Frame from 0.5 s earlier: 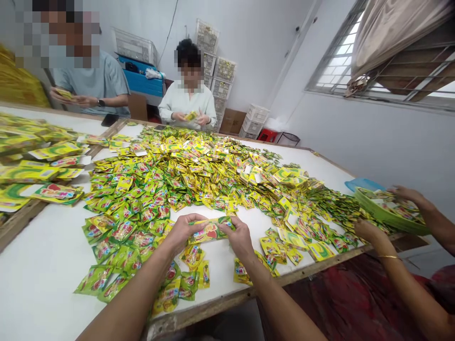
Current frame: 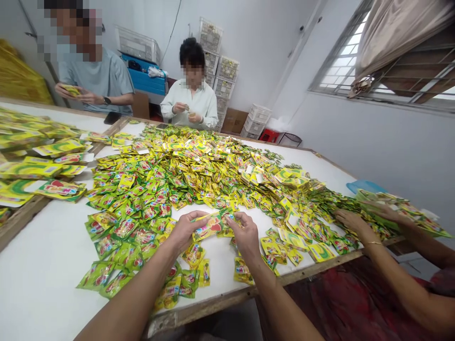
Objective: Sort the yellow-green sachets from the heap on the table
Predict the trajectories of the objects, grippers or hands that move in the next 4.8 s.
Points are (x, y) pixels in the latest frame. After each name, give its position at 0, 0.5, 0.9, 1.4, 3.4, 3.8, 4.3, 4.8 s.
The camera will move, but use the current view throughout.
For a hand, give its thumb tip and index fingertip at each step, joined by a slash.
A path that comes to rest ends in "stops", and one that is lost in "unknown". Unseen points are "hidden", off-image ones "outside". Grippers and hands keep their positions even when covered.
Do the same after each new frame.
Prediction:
yellow-green pouch with red picture: hidden hidden hidden hidden (278, 211) (202, 234) (176, 240) (177, 238)
small yellow and green sachets: hidden hidden hidden hidden hidden (235, 215) (207, 215) (192, 223)
left hand: (211, 220)/(209, 217) (210, 219)/(209, 216) (211, 220)/(209, 217) (207, 211)/(211, 217) (105, 188)/(95, 188) (208, 231)/(202, 226) (182, 232)/(183, 231) (179, 230)/(181, 231)
right hand: (226, 218)/(227, 218) (223, 221)/(221, 218) (214, 227)/(212, 225) (212, 228)/(209, 223) (275, 219)/(274, 217) (225, 222)/(223, 228) (205, 216)/(208, 210) (190, 224)/(185, 219)

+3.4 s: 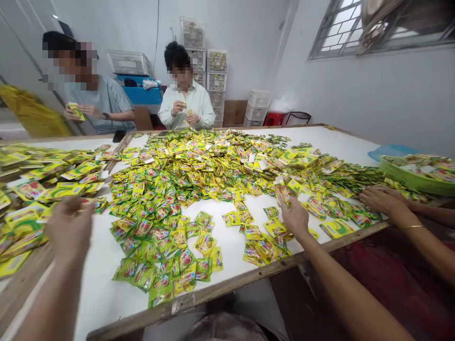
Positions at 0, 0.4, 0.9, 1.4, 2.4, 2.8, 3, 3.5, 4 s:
yellow-green pouch with red picture: (282, 193) (207, 224) (188, 233) (189, 231) (185, 231) (187, 233) (186, 232) (184, 238) (182, 237)
small yellow and green sachets: hidden (237, 203) (211, 206) (197, 216) (200, 214) (198, 220) (199, 221) (192, 213) (190, 215)
left hand: (116, 196)/(109, 198) (210, 220)/(206, 218) (187, 224)/(190, 224) (184, 223)/(188, 224) (182, 222)/(183, 219) (182, 224)/(186, 220) (181, 223)/(186, 219) (182, 229)/(188, 219) (179, 228)/(185, 218)
right hand: (279, 201)/(279, 200) (228, 211)/(229, 217) (208, 208)/(211, 202) (194, 217)/(191, 213) (201, 208)/(201, 205) (194, 215)/(196, 217) (192, 218)/(195, 219) (187, 217)/(185, 215) (190, 221)/(183, 203)

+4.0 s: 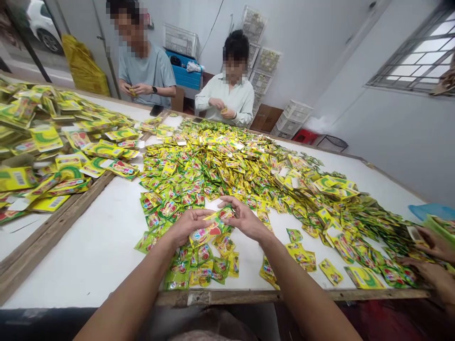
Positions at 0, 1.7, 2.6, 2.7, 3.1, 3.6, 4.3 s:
yellow-green pouch with red picture: (205, 231) (121, 168) stops
small green sachet: hidden hidden (236, 222) (235, 221) (233, 223) (218, 219) (220, 219)
small yellow sachet: hidden hidden hidden hidden hidden (247, 217) (229, 216)
left hand: (214, 224)/(217, 214) (152, 177)/(122, 166) (223, 215)/(222, 217) (226, 216)/(224, 219) (231, 218)/(229, 218) (225, 215)/(215, 222) (225, 212)/(223, 219)
right hand: (224, 220)/(220, 199) (264, 215)/(269, 210) (237, 220)/(237, 221) (236, 217)/(235, 221) (230, 222)/(236, 215) (252, 222)/(247, 210) (224, 215)/(225, 215)

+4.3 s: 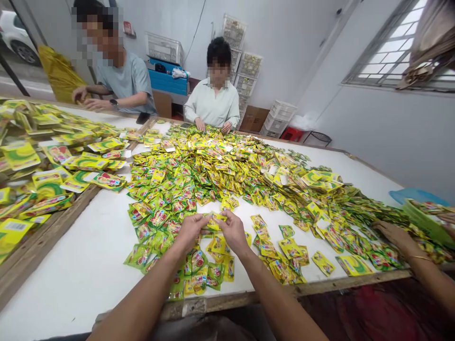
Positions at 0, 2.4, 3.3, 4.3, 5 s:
small green sachet: (211, 224) hidden (234, 215) (225, 219) hidden
small yellow sachet: (220, 219) hidden (243, 209) (229, 214) hidden
yellow-green pouch with red picture: hidden (240, 189) (220, 223) (212, 226) (213, 228)
left hand: (215, 216)/(213, 223) (221, 217)/(215, 223) (224, 223)/(223, 222) (218, 219)/(222, 218) (217, 220)/(220, 221)
right hand: (215, 219)/(216, 218) (245, 188)/(247, 187) (238, 208)/(238, 209) (225, 216)/(226, 215) (221, 223)/(218, 223)

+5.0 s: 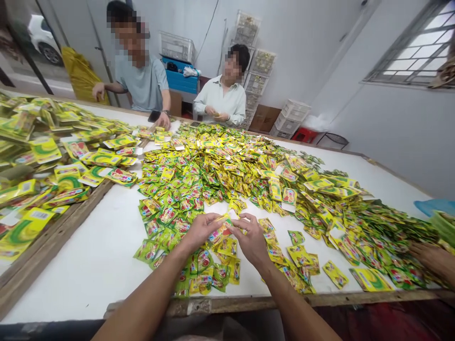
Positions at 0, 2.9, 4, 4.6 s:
yellow-green pouch with red picture: (221, 229) (132, 174) hidden hidden
small yellow sachet: hidden (235, 222) (221, 214) (229, 215)
left hand: (225, 221)/(228, 222) (140, 173)/(133, 180) (229, 220)/(222, 223) (215, 214)/(211, 216)
right hand: (229, 225)/(226, 224) (256, 272)/(251, 272) (223, 216)/(225, 219) (234, 213)/(237, 218)

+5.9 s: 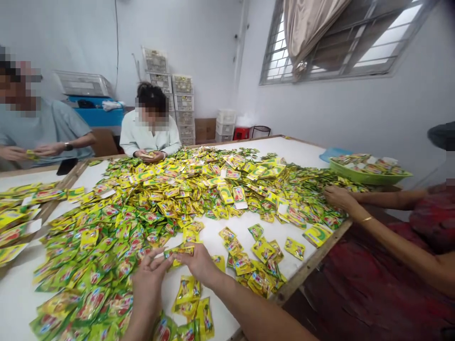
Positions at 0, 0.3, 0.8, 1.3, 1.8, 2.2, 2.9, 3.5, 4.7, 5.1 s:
small yellow sachet: (185, 251) (193, 240) (205, 223) (192, 231) (197, 226) (192, 236) (188, 242) (185, 239) hidden hidden
yellow-green pouch with red picture: (240, 196) (239, 195) (181, 223) (165, 252) (167, 251) (167, 256) (171, 254) (170, 257) (170, 251) (166, 251)
left hand: (173, 256)/(162, 249) (169, 254)/(162, 251) (153, 250)/(129, 233) (161, 251)/(160, 247) (162, 251)/(161, 248) (161, 251)/(161, 248) (162, 252)/(162, 251) (161, 249)/(156, 251) (171, 255)/(158, 243) (168, 253)/(156, 244)
right hand: (170, 258)/(173, 259) (228, 201)/(234, 204) (197, 231)/(200, 230) (185, 234)/(187, 229) (190, 226)/(194, 222) (182, 243)/(186, 237) (187, 238)/(193, 247) (179, 242)/(184, 235) (174, 251)/(177, 233) (170, 255)/(172, 233)

